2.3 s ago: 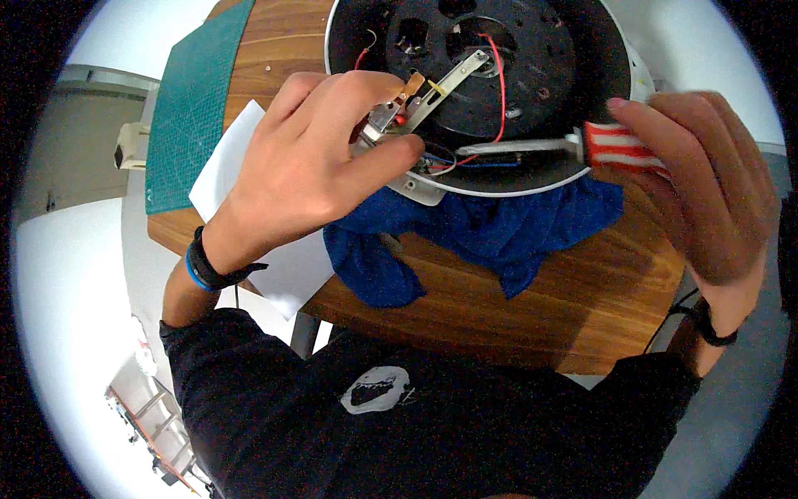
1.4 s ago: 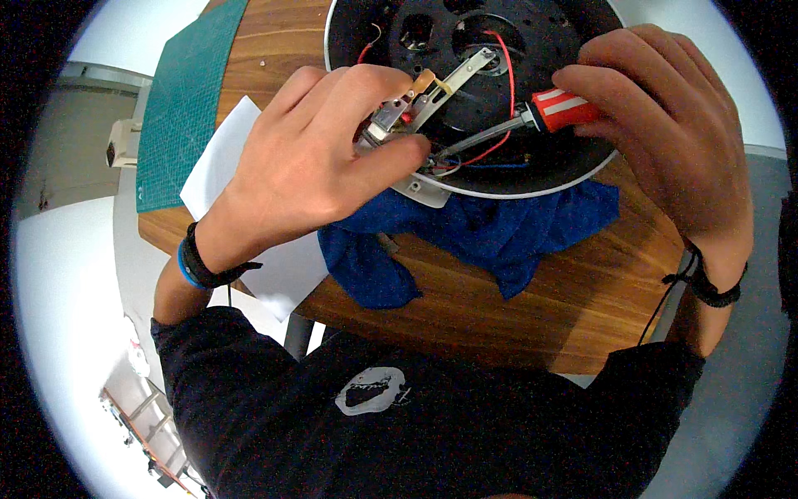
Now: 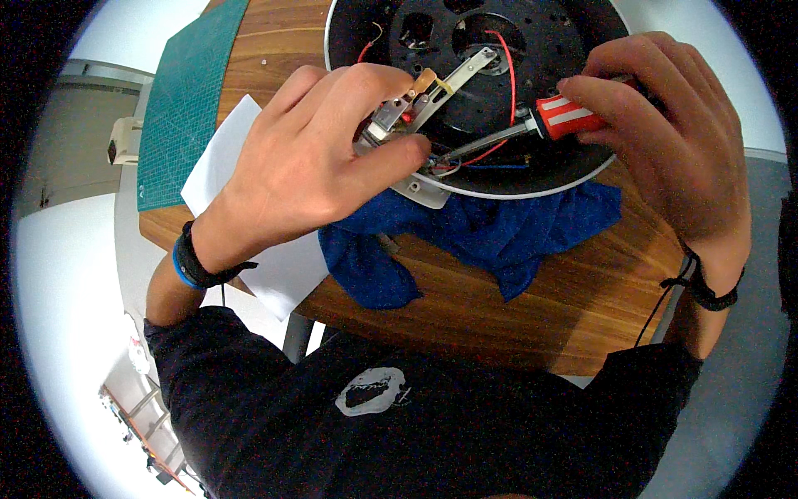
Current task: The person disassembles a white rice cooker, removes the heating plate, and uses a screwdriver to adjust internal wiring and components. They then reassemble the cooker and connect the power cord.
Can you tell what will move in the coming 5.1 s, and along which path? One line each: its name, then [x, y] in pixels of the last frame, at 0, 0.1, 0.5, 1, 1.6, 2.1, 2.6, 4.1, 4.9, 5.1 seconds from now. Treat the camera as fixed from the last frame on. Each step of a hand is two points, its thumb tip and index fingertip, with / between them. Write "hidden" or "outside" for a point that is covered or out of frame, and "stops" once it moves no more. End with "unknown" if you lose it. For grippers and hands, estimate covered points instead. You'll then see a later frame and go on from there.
red and white flag-patterned screwdriver: [546, 120] [545, 119] [543, 113] [536, 106] [537, 96] [524, 82] [530, 80] [551, 94] [555, 105] [551, 103]
white control panel with metal switch lever: [409, 168] [409, 169] [412, 170] [409, 173] [408, 173] [409, 174] [418, 181] [402, 186] stops
left hand: [392, 159]/[405, 129] [394, 159]/[411, 121] [397, 156]/[425, 99] [393, 163]/[408, 135] [397, 163]/[413, 126] [389, 167]/[400, 140] [399, 174]/[418, 155] [376, 168]/[407, 153] [368, 171]/[399, 157] [368, 167]/[399, 153]
right hand: [602, 125]/[577, 82] [600, 126]/[575, 83] [596, 120]/[573, 73] [592, 101]/[574, 54] [572, 66]/[564, 9] outside outside [630, 15]/[596, 6] [595, 14]/[609, 63] outside/[591, 39]

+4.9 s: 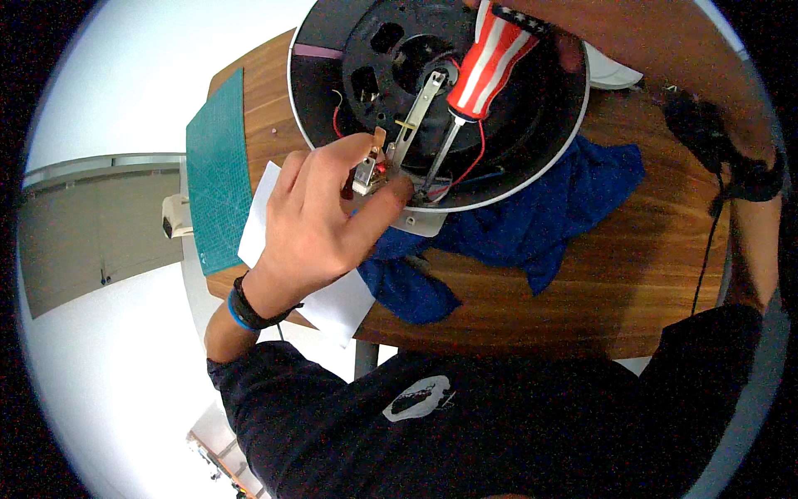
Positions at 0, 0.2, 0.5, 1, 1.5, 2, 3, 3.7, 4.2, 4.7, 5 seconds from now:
red and white flag-patterned screwdriver: [471, 97] [471, 96] [467, 96] [456, 99] [464, 97] [473, 116] [743, 232] [642, 237] [646, 198] [671, 188] [671, 188]
white rice cooker body: [438, 87] [440, 86] [440, 89] [431, 88] [433, 75] [428, 76] [420, 77] [431, 63] [424, 86] [428, 76] [442, 70]
white control panel with metal switch lever: [401, 212] [402, 211] [400, 215] [393, 210] [396, 201] [391, 201] [381, 193] [372, 187] [375, 202] [392, 203] [407, 199]
left hand: [373, 206]/[391, 188] [372, 203]/[390, 185] [375, 200]/[394, 182] [361, 199]/[389, 178] [358, 193]/[390, 170] [351, 194]/[381, 174] [369, 202]/[378, 144] [346, 181]/[375, 104] [336, 193]/[358, 125] [350, 209]/[403, 126] [363, 213]/[426, 120]
right hand: outside/[518, 22] outside/[488, 10] [498, 29]/[497, 13] [476, 25]/[497, 20] outside/[478, 3] [472, 42]/[493, 15] [677, 61]/[648, 38] [657, 206]/[642, 179] [660, 164]/[644, 134] [695, 112]/[689, 89] [684, 77]/[678, 63]

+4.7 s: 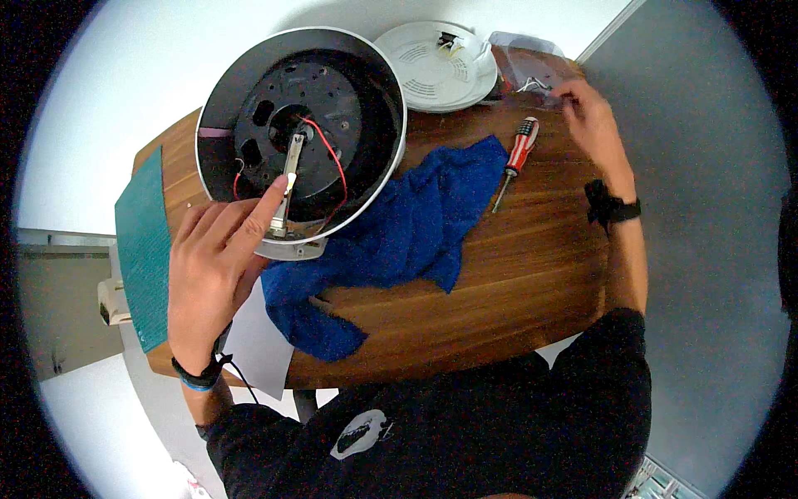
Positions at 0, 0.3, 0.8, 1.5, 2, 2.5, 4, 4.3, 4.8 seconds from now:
white rice cooker body: [302, 137] [309, 131] [308, 124] [306, 120] [302, 113] [317, 122] [331, 113] [328, 117] [324, 122]
white control panel with metal switch lever: [287, 246] [296, 238] [295, 235] [295, 227] [299, 217] [315, 226] [341, 223] stops
clear plastic parts bag: [531, 72] [536, 72] [542, 79] [533, 83] [545, 83] [509, 133] stops
left hand: [257, 258]/[285, 181] [266, 258]/[299, 172] [263, 249]/[304, 167] [262, 243]/[284, 164] [251, 230]/[242, 168] [287, 242]/[291, 220] [319, 253]/[311, 206] [318, 251]/[315, 218] [304, 233]/[317, 216]
right hand: [564, 107]/[555, 88] [558, 80]/[552, 70] [540, 91]/[531, 80] [524, 78]/[514, 71] [548, 68]/[546, 60] [537, 32]/[540, 29] [306, 160]/[289, 159] [303, 173]/[290, 173] [288, 183]/[280, 183]

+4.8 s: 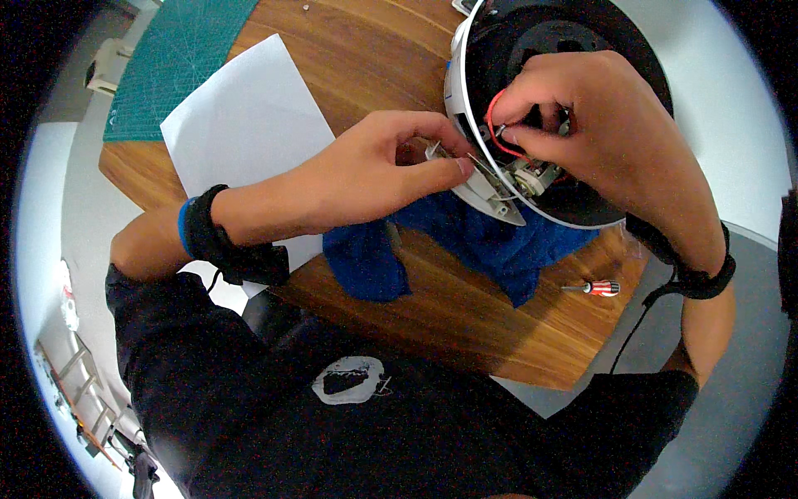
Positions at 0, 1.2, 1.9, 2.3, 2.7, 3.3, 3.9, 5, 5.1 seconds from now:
white control panel with metal switch lever: [479, 188] [480, 187] [479, 186] [483, 185] [484, 185] [492, 186] stops
left hand: [460, 174]/[470, 164] [470, 163]/[478, 159] [470, 164]/[476, 160] [470, 160]/[473, 160] [472, 161]/[476, 159] [483, 162]/[486, 166] [490, 159]/[491, 162] [496, 156]/[499, 154] [496, 154]/[501, 157]
right hand: [518, 132]/[507, 122] [526, 143]/[520, 131] [512, 139]/[510, 126] [509, 139]/[512, 130] [503, 144]/[512, 136] [515, 150]/[511, 141] [519, 148]/[518, 140] stops

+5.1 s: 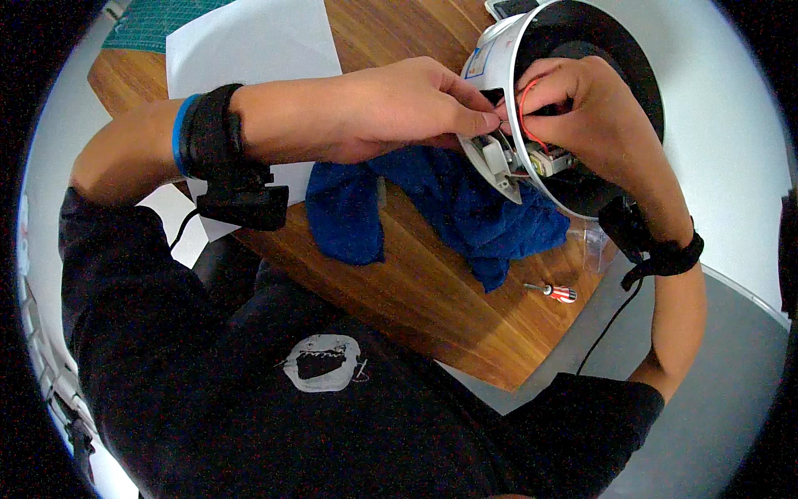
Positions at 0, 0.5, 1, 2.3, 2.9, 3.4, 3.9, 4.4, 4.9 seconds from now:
white control panel with metal switch lever: [493, 162] [492, 160] [490, 161] [482, 148] [485, 153] [491, 160] [487, 162] stops
left hand: [504, 128]/[502, 137] [507, 126]/[500, 138] [511, 123]/[498, 141] [454, 147]/[481, 113] [459, 154]/[487, 117] [461, 148]/[488, 126] [460, 148]/[482, 135] [463, 152]/[483, 138] [459, 157]/[479, 138]
right hand: [524, 129]/[524, 121] [520, 126]/[521, 117] [520, 130]/[521, 124] [518, 126]/[507, 120] [519, 129]/[523, 127] [523, 137]/[530, 132] [534, 137]/[524, 130] [529, 138]/[522, 138] [526, 136]/[529, 142]

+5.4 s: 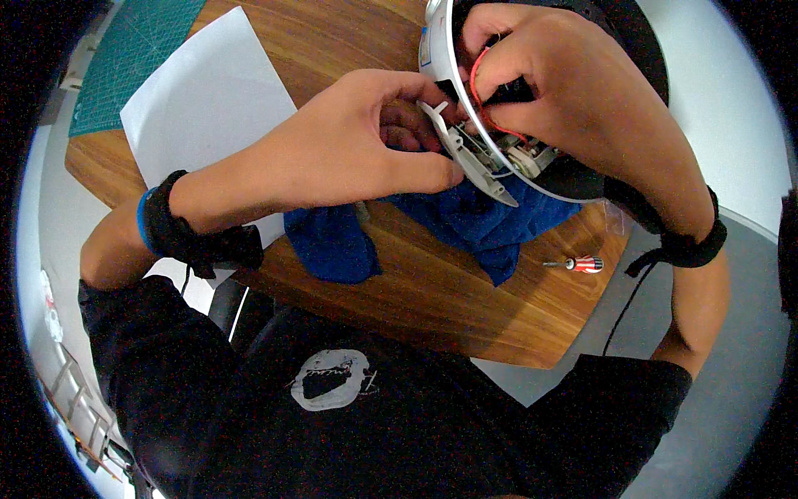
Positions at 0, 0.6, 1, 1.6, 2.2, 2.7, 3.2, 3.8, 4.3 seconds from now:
left hand: [443, 176]/[462, 126] [453, 182]/[463, 122] [456, 184]/[465, 119] [461, 184]/[475, 119] stops
right hand: [504, 120]/[514, 124] [506, 123]/[516, 130] [505, 121]/[512, 122] [513, 123]/[518, 121] [512, 114]/[506, 113] [522, 121]/[518, 117] [515, 115]/[508, 111] stops

